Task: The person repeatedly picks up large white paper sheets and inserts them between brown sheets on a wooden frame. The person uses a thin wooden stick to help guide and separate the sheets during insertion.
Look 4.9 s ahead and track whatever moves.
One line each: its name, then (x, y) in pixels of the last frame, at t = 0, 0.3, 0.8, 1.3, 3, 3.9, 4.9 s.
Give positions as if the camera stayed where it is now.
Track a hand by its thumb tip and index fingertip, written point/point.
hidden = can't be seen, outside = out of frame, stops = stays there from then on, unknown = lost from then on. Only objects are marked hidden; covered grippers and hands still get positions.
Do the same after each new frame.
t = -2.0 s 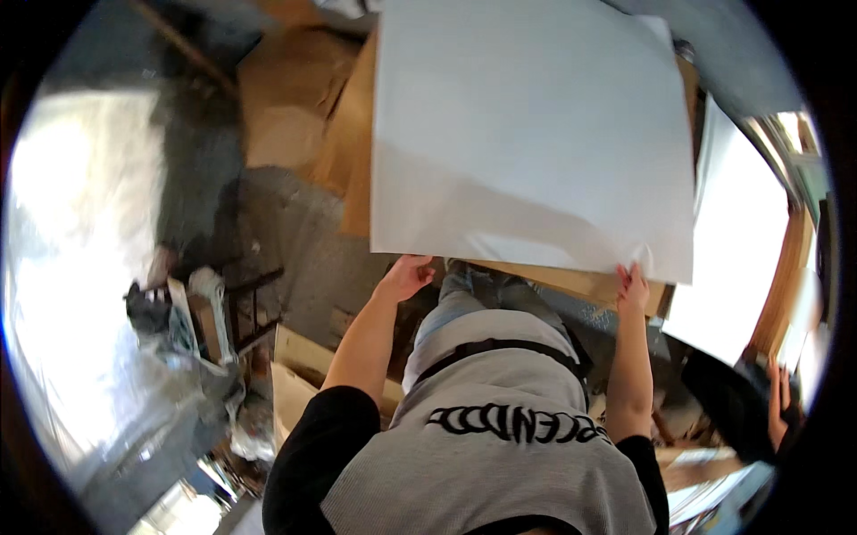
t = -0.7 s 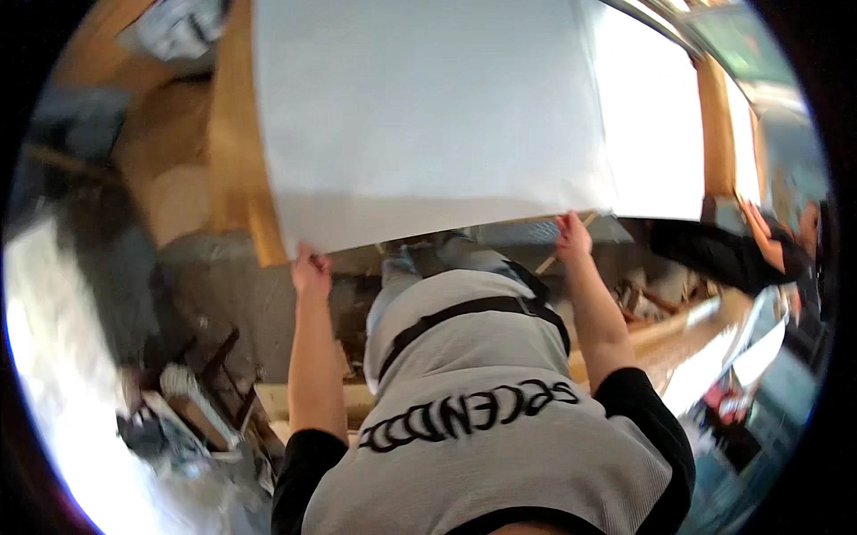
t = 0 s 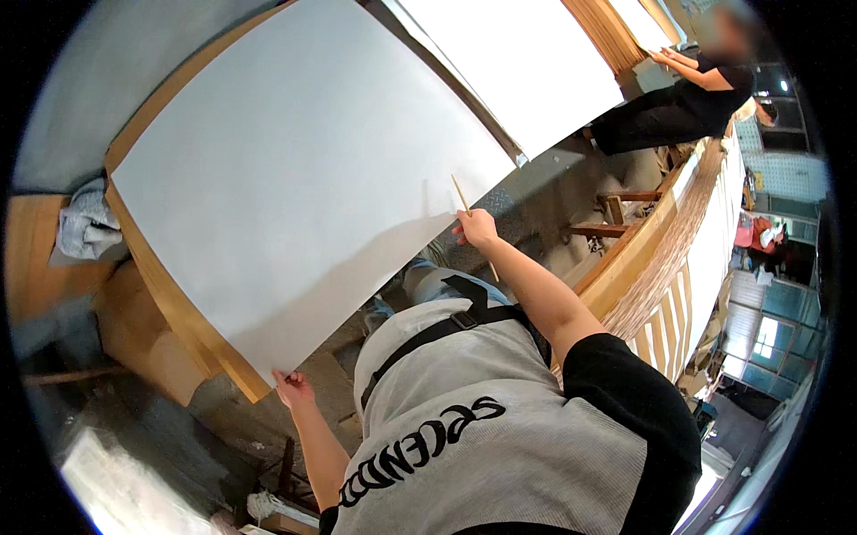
large white paper sheet: (308, 181) (310, 174) (317, 173) (378, 110) (795, 272) (694, 275) (701, 265)
bunch of brown paper sheets: (181, 314) (177, 304) (174, 304) (89, 243) (784, 277) (706, 242) (683, 249)
thin wooden stick: (473, 225) (466, 211) (476, 217) (505, 198) hidden (661, 266) (660, 263)
left hand: (270, 372)/(282, 374) (265, 375)/(279, 377) (280, 350)/(292, 350) (107, 267)/(119, 238) (805, 226)/(806, 238) (697, 212)/(692, 216) (703, 198)/(699, 196)
right hand: (459, 212)/(459, 225) (456, 214)/(457, 226) (458, 205)/(462, 220) (487, 183)/(482, 200) unknown

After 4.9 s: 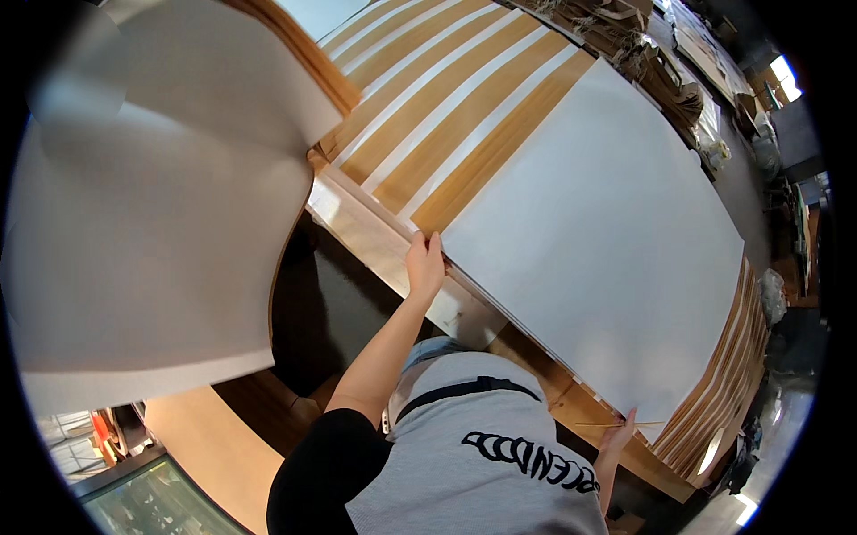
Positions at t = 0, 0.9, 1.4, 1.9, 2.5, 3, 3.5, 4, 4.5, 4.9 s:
large white paper sheet: (609, 241) (609, 247) (607, 244) (613, 236) (601, 244) (605, 273) (609, 281) (617, 273) (634, 277) (647, 280)
bunch of brown paper sheets: (502, 140) (500, 155) (501, 151) (508, 141) (486, 151) (499, 144) (498, 135) (513, 139) (516, 130) (513, 128)
thin wooden stick: (620, 424) (619, 428) (618, 426) (619, 425) (616, 428) (629, 425) (613, 422) (618, 432) (615, 427) (604, 463)
left hand: (438, 234)/(437, 246) (433, 240)/(437, 250) (432, 240)/(435, 250) (431, 241)/(431, 251) (429, 239)/(428, 251) (493, 283)/(492, 274) (499, 308)/(507, 304) (497, 304)/(504, 300) (492, 306)/(498, 301) (488, 295)/(497, 293)
right hand: (636, 410)/(632, 401) (638, 414)/(634, 405) (638, 410)/(633, 405) (636, 411)/(632, 404) (634, 411)/(633, 404) (631, 409)/(627, 403) (626, 409)/(618, 404) (631, 419)/(620, 416) (622, 421)/(612, 420) (604, 438)/(594, 435)

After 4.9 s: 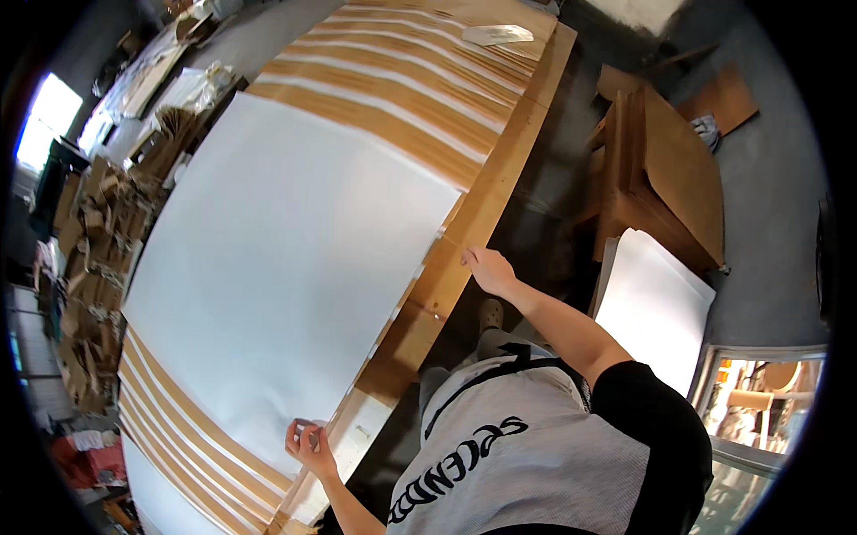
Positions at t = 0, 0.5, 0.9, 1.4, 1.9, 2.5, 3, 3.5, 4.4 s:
thin wooden stick: (506, 233) (564, 225) (595, 211) (638, 168) (639, 123) (657, 141) (640, 113) (676, 136) (683, 148)
left hand: (322, 433)/(316, 431) (485, 244)/(480, 222) (527, 193)/(505, 198) (595, 104)/(588, 102) (622, 84)/(619, 85) (643, 107)/(640, 106) (647, 115)/(643, 115) (651, 106)/(654, 110) (632, 94)/(638, 104)
right hand: (469, 251)/(469, 259) (569, 227)/(562, 231) (601, 211)/(594, 216) (641, 169)/(637, 173) (642, 124)/(638, 128) (657, 137)/(653, 141) (643, 113)/(639, 117) (677, 135)/(677, 138) (685, 147)/(683, 149)

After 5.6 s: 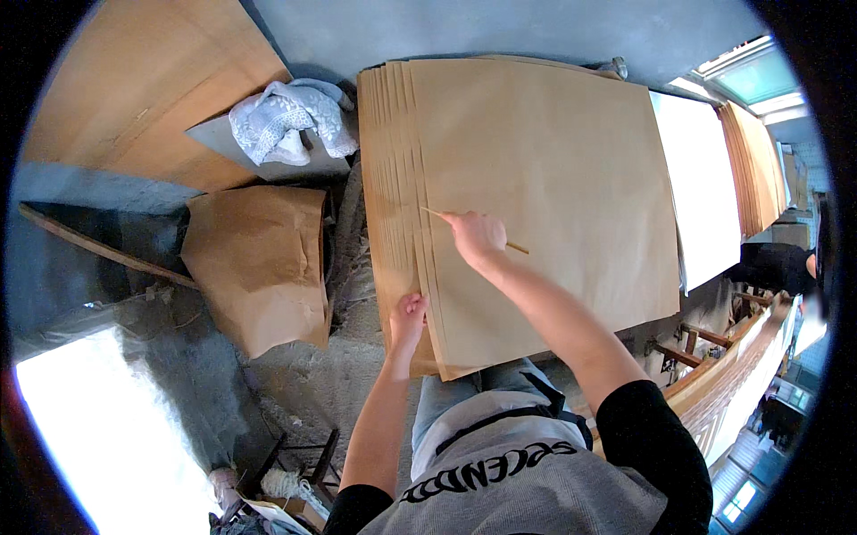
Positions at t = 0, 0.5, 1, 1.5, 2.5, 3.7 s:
thin wooden stick: (474, 230) (490, 243) (566, 323) (599, 346) (630, 309) (635, 338)
bunch of brown paper sheets: (529, 207) (529, 215) (525, 237) (535, 219) (517, 217) (518, 216)
left hand: (426, 298)/(422, 299) (427, 301)/(424, 312) (436, 356)/(440, 338) (507, 327)/(510, 328) (483, 333)/(484, 335) (505, 349)/(509, 353)
right hand: (466, 225)/(453, 218) (474, 239)/(464, 232) (553, 329)/(552, 327) (592, 331)/(589, 342) (622, 299)/(622, 308) (630, 314)/(630, 320)

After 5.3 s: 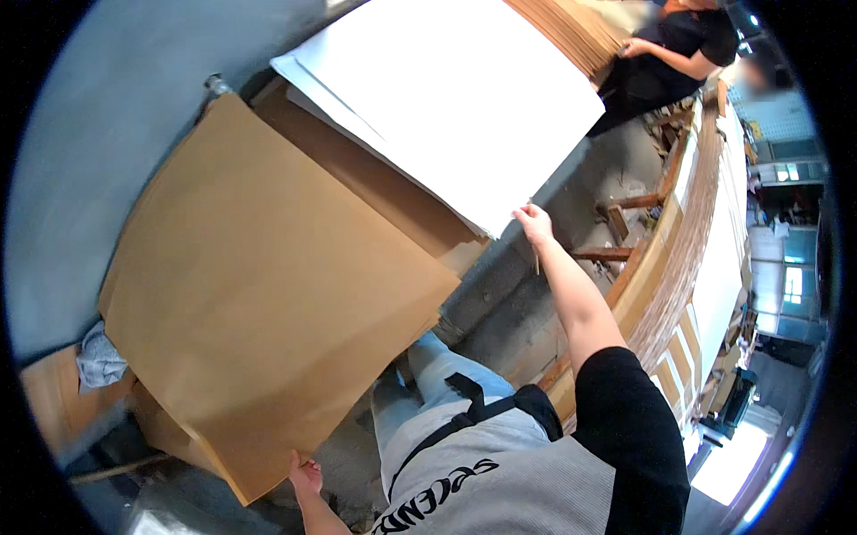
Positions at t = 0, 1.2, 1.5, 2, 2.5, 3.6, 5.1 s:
thin wooden stick: (533, 238) (275, 440) (310, 407) (386, 334) (464, 253) (480, 317) (425, 334)
bunch of brown paper sheets: (268, 288) (247, 449) (245, 452) (237, 461) (238, 435) (210, 433) (179, 455)
large white paper sheet: (449, 100) (238, 316) (252, 300) (270, 270) (265, 296) (273, 311) (260, 323)
left hand: (290, 452)/(298, 452) (312, 430)/(321, 428) (308, 434)/(317, 436) (308, 462)/(308, 464) (288, 458)/(293, 461) (290, 462)/(294, 465) (241, 475)/(250, 468)
right hand: (513, 211)/(515, 214) (280, 450)/(286, 443) (335, 383)/(338, 380) (422, 254)/(424, 260) (442, 235)/(444, 242) (453, 280)/(456, 285) (404, 331)/(411, 343)

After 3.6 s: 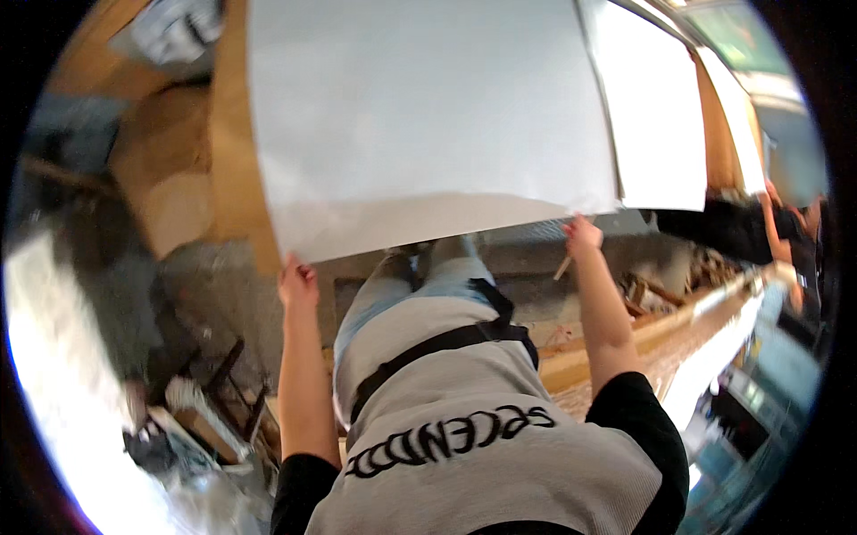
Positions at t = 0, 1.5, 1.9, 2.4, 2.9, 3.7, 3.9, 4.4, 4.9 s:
thin wooden stick: (572, 254) (558, 224) (690, 280) (740, 425) (723, 491) (659, 380) (651, 368) stops
bunch of brown paper sheets: (238, 154) (266, 90) (701, 298) (792, 358) (787, 392) (713, 395) (699, 382) (690, 374) (690, 372)
large white paper sheet: (428, 107) (478, 94) (725, 251) (788, 403) (736, 411) (678, 413) (668, 395) (667, 397) (675, 388)
left hand: (293, 253)/(292, 261) (287, 200)/(297, 203) unknown
right hand: (578, 213)/(574, 218) (550, 207)/(543, 221) (692, 274)/(681, 277) (756, 424)/(751, 423) (731, 508)/(729, 507) (659, 393)/(652, 388) (650, 385)/(642, 380) stops

